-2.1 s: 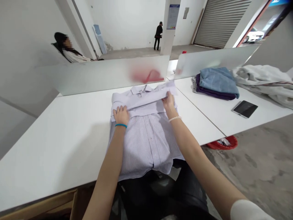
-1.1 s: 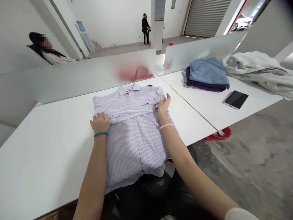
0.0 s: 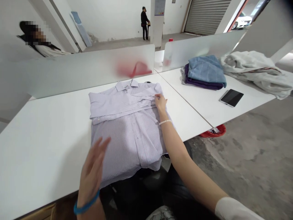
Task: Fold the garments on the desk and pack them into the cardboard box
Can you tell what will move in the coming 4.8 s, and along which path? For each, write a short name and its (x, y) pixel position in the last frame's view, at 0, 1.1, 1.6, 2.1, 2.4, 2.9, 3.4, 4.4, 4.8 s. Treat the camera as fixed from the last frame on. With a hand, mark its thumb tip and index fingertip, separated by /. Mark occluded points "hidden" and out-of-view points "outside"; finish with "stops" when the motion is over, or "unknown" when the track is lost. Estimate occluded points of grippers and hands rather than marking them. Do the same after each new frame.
lavender striped shirt: (128, 128) (132, 132) (142, 160) (134, 121) (131, 116) (129, 114) (130, 114) (153, 132) (153, 130)
left hand: (101, 152)/(101, 138) (102, 185)/(102, 179) unknown
right hand: (158, 99)/(155, 96) (181, 157)/(177, 155) (228, 189)/(217, 187) unknown

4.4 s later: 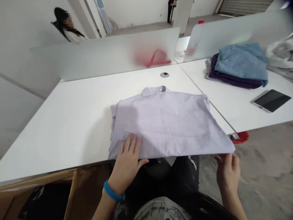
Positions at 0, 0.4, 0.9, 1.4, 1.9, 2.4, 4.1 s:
lavender striped shirt: (165, 125) (165, 123) (163, 125) (141, 121) (139, 125) (135, 129) outside
left hand: (147, 155)/(143, 138) (173, 134)/(168, 121) (116, 126)/(121, 120) (113, 128)/(118, 121) (123, 115)/(112, 107) (118, 106)/(109, 103) outside
right hand: (230, 152)/(227, 145) (218, 137)/(214, 134) (224, 116)/(221, 109) (116, 160)/(113, 143) (117, 184)/(109, 164) (163, 150)/(160, 138) (47, 218)/(41, 208)

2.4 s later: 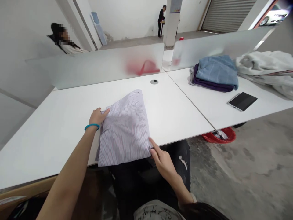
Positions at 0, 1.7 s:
lavender striped shirt: (126, 131) outside
left hand: (110, 111)/(102, 109) outside
right hand: (151, 149)/(149, 139) outside/(25, 218)

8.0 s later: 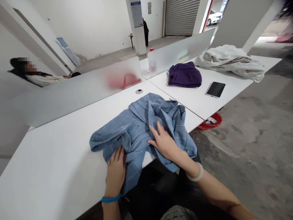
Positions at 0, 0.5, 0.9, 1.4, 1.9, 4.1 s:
blue checked shirt: (142, 134) (132, 146) (131, 139) (138, 141) (134, 138) (114, 156)
left hand: (123, 158)/(123, 148) (170, 164)/(165, 152) (126, 161)/(128, 154) (125, 160)/(122, 151) (124, 159)/(112, 150) (54, 159)/(52, 152)
right hand: (151, 139)/(150, 127) (135, 135)/(127, 139) (115, 134)/(115, 135) (150, 108)/(143, 105) (83, 105)/(79, 105) (199, 85)/(199, 77)

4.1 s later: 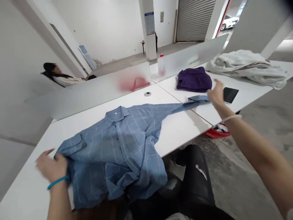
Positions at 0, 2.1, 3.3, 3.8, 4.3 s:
blue checked shirt: (121, 150) (139, 135) (141, 136) (144, 145) (144, 140)
left hand: (71, 146)/(70, 140) (127, 147)/(122, 146) (133, 173)/(122, 163) outside/(150, 217) (154, 163)/(163, 162)
right hand: (207, 89)/(208, 82) (196, 163)/(191, 153) (203, 158)/(192, 163) unknown

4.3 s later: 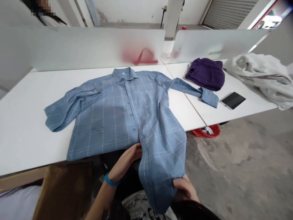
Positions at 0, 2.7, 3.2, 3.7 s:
blue checked shirt: (133, 119) (129, 122) (127, 121) (127, 117)
left hand: (137, 144)/(146, 146) (121, 77)/(123, 73) (123, 80)/(124, 77) (130, 79)/(130, 78)

